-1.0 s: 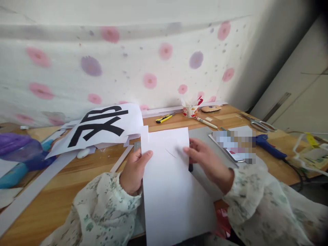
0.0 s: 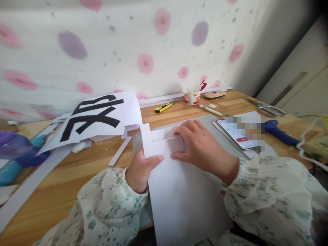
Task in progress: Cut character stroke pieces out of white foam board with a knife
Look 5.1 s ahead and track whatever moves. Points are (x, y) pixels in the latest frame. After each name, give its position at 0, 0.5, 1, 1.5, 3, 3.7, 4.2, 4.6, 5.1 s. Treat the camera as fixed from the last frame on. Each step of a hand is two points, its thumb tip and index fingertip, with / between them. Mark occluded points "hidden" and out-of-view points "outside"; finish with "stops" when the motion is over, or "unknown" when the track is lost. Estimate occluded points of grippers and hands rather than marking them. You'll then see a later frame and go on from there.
white foam board sheet: (182, 191) (179, 194) (179, 195) (181, 199) (190, 204) (185, 193) (183, 190) (179, 191) (180, 191)
left hand: (168, 156)/(164, 147) (167, 157)/(164, 148) (166, 157)/(165, 151) (165, 157)/(165, 152) (178, 166)/(175, 160) (174, 161)/(171, 152) (172, 161)/(171, 153) (173, 169)/(176, 151) (174, 168)/(177, 152)
right hand: (175, 154)/(175, 137) (171, 149)/(169, 145) (171, 150)/(171, 148) (168, 152)/(169, 149) (179, 160)/(174, 147) (176, 147)/(170, 139) (185, 120)/(183, 117) (185, 138)/(199, 141) (187, 136)/(200, 141)

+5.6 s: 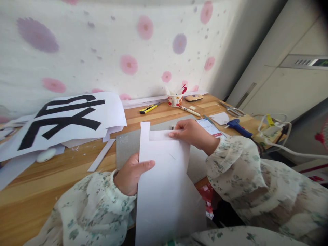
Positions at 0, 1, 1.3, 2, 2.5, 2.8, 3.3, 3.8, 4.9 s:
white foam board sheet: (167, 186) (154, 187) (161, 184) (168, 173) (170, 175) (167, 178) (174, 162) (167, 155) (166, 166)
black utility knife: (173, 128) (178, 146) (182, 147) (203, 150) (201, 162) (188, 167) (197, 143) (208, 147) (199, 147)
left hand: (159, 163)/(160, 151) (141, 147)/(140, 142) (142, 145)/(140, 143) (145, 149)/(140, 143) (134, 141)/(139, 140) (135, 143)/(136, 143) (143, 150)/(142, 144) (137, 170)/(136, 173) (152, 164)/(148, 158)
right hand: (168, 135)/(178, 137) (175, 145)/(176, 142) (178, 146)/(182, 144) (201, 147)/(194, 141) (196, 156)/(193, 146) (192, 167)/(185, 156) (190, 143)/(189, 134) (190, 141)/(192, 134) (188, 145)/(185, 142)

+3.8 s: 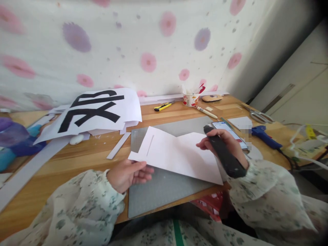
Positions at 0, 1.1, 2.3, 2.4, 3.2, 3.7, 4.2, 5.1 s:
white foam board sheet: (179, 154) (176, 164) (173, 167) (173, 167) (173, 167) (173, 166) (163, 158) (163, 155)
black utility knife: (224, 152) (213, 151) (206, 158) (207, 159) (205, 157) (214, 173) (214, 186) (203, 192)
small white foam wedge: hidden (160, 157) (160, 159) (160, 159) (129, 160) (124, 162) (119, 163) (119, 163)
left hand: (149, 163)/(147, 166) (163, 160)/(159, 154) (157, 161)/(153, 156) (157, 161)/(153, 157) (137, 158)/(138, 147) (146, 173)/(149, 154) (159, 181)/(161, 166) (161, 181)/(168, 161)
right hand: (205, 143)/(208, 136) (202, 147)/(198, 144) (187, 155)/(189, 153) (187, 155)/(189, 153) (186, 154)/(190, 152) (196, 171)/(199, 172) (185, 177)/(188, 167) (183, 185)/(173, 177)

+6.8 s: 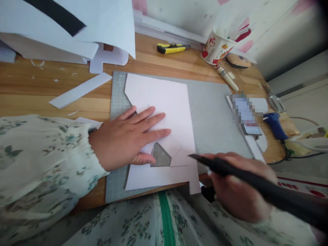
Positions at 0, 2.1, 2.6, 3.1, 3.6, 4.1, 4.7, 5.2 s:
white foam board sheet: (164, 123) (153, 127) (158, 119) (156, 118) (157, 117) (158, 117) stops
black utility knife: (261, 188) (276, 196) (277, 191) (269, 186) (262, 192) (257, 193) (243, 192) (277, 192)
left hand: (155, 159)/(169, 133) (177, 182)/(189, 163) (183, 161)/(184, 152) (181, 162)/(184, 151) (184, 160)/(187, 144) (183, 158)/(187, 142) (184, 159)/(187, 143) (183, 161)/(186, 145)
right hand: (224, 172)/(224, 159) (222, 159)/(225, 149) (217, 154)/(221, 143) (215, 153)/(218, 143) (216, 156)/(218, 146) (214, 162)/(218, 150) (212, 166)/(217, 153) (221, 160)/(226, 149)

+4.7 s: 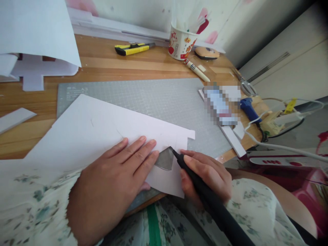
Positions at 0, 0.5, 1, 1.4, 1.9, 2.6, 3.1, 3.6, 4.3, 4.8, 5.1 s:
white foam board sheet: (110, 133) (112, 134) (112, 137) (111, 139) (107, 142) (107, 144) (128, 125) (155, 116) (152, 118) (118, 118) (118, 118)
black utility knife: (213, 202) (245, 193) (248, 179) (200, 158) (181, 148) (205, 131) (226, 173) (273, 203) (207, 197) (210, 192) (184, 190)
left hand: (149, 174)/(158, 152) (151, 176)/(158, 154) (149, 179)/(158, 171) (154, 189)/(155, 173) (154, 198)/(158, 174) (160, 193)/(174, 189) (148, 174)/(155, 163) (140, 166)/(160, 158) (142, 167)/(165, 162) (144, 170)/(162, 162) (145, 169)/(161, 160)
right hand: (186, 173)/(181, 161) (193, 164)/(194, 153) (196, 151)/(197, 137) (187, 137)/(187, 116) (174, 132)/(170, 112) (180, 124)/(174, 108) (203, 154)/(199, 132) (210, 161)/(209, 142) (189, 169)/(184, 163) (189, 168)/(182, 154) (182, 165)/(176, 159)

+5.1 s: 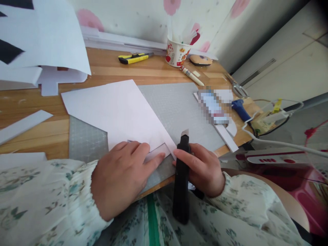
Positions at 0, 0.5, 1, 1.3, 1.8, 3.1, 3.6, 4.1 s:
white foam board sheet: (123, 118) (125, 119) (123, 119) (123, 117) (120, 116) (115, 113) (107, 116) (109, 114)
black utility knife: (181, 179) (186, 180) (182, 181) (181, 182) (183, 183) (185, 177) (217, 164) (199, 149)
long curved white foam piece: hidden hidden hidden hidden (158, 127) (155, 123) (166, 119) (177, 114)
left hand: (147, 162)/(161, 155) (146, 158)/(150, 151) (146, 157)/(151, 140) (146, 156)/(152, 139) (147, 157)/(152, 138) (141, 161)/(148, 142) (141, 161)/(148, 142) (148, 178)/(150, 147)
right hand: (180, 159)/(174, 152) (183, 157)/(179, 153) (181, 157)/(176, 153) (182, 157)/(177, 153) (184, 157)/(179, 152) (185, 158)/(180, 151) (206, 145)/(211, 130) (202, 137)/(202, 128)

